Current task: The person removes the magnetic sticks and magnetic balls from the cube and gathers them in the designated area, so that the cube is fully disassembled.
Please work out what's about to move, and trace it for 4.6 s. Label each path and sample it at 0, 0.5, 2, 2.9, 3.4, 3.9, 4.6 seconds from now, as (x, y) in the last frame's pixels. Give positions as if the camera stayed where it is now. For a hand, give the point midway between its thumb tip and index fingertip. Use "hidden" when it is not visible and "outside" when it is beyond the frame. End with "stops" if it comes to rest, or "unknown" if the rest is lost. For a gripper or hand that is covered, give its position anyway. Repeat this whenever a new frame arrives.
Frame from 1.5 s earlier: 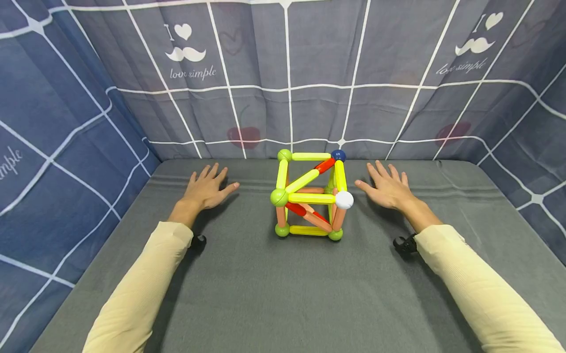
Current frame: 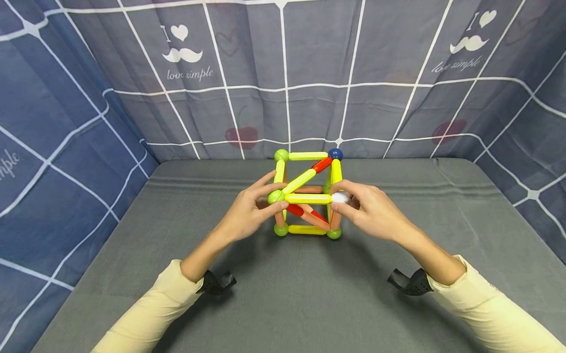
white magnetic ball: (341, 199) (341, 195) (363, 204) (377, 192) (369, 194) (368, 199) (368, 200)
right hand: (331, 203) (332, 196) (355, 205) (373, 191) (367, 193) stops

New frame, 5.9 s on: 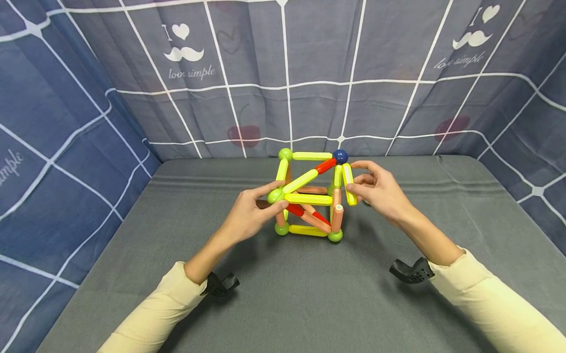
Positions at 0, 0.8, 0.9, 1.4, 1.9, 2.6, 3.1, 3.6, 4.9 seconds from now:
long yellow magnetic stick: (349, 184) (374, 237) (376, 244) (380, 258) (382, 261) stops
long peach magnetic stick: (337, 219) (337, 219) (337, 219) (337, 219) (337, 219) (337, 219) (336, 217) (335, 216) (373, 230)
right hand: (347, 177) (369, 230) (371, 237) (374, 251) (373, 253) (342, 222) (332, 217) (330, 214) (369, 221)

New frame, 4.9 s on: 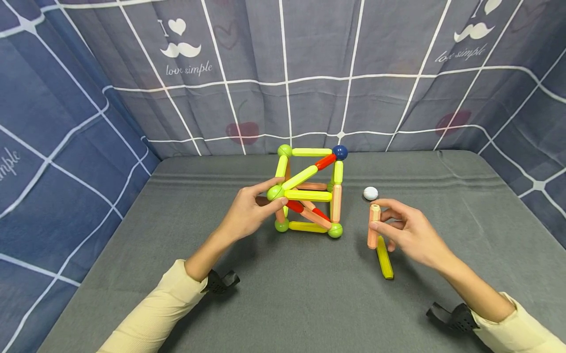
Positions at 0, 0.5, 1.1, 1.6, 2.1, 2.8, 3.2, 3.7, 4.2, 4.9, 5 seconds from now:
long peach magnetic stick: (373, 227) (395, 241) (398, 256) (394, 257) stops
long yellow magnetic stick: (308, 195) (308, 195) (308, 195) (308, 195) (308, 195) (308, 195) (308, 195) (308, 197) (312, 200) (339, 204) (344, 207)
right hand: (369, 218) (389, 228) (389, 244) (389, 245) (389, 245) (349, 216) (329, 202) (319, 203) (323, 208) (353, 208) (358, 209)

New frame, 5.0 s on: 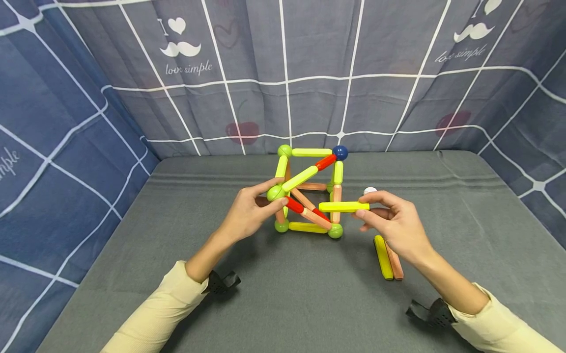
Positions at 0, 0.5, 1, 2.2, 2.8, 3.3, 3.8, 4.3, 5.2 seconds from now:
long yellow magnetic stick: (344, 207) (366, 217) (382, 225) (405, 252) (404, 258) stops
short red magnetic stick: (326, 162) (326, 162) (326, 162) (326, 162) (326, 162) (326, 162) (326, 162) (324, 165) (328, 178)
right hand: (358, 209) (377, 215) (388, 216) (398, 236) (394, 241) (395, 230) (340, 182) (315, 168) (319, 182)

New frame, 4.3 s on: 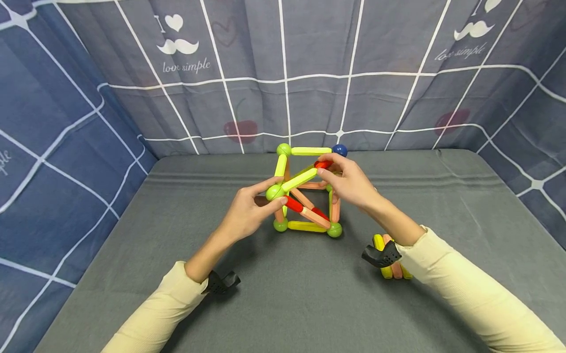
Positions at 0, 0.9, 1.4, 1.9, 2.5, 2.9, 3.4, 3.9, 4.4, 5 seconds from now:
short red magnetic stick: (324, 165) (327, 178) (345, 177) (370, 194) (378, 213) (378, 215) stops
right hand: (315, 167) (318, 181) (336, 185) (363, 193) (371, 216) (370, 217) (370, 216) (363, 202) (316, 186) (313, 189)

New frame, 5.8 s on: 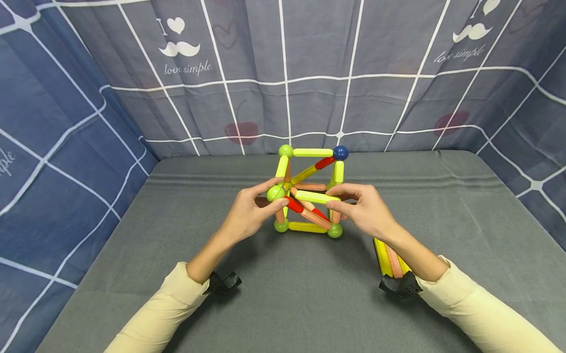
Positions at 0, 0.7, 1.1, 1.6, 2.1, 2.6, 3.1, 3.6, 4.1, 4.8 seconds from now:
long light green magnetic stick: (317, 198) (364, 204) (380, 213) (399, 225) (414, 240) (416, 254) (414, 247) stops
right hand: (325, 202) (366, 210) (374, 216) (392, 222) (404, 233) (404, 242) (407, 235) (361, 217) (298, 209) (286, 207)

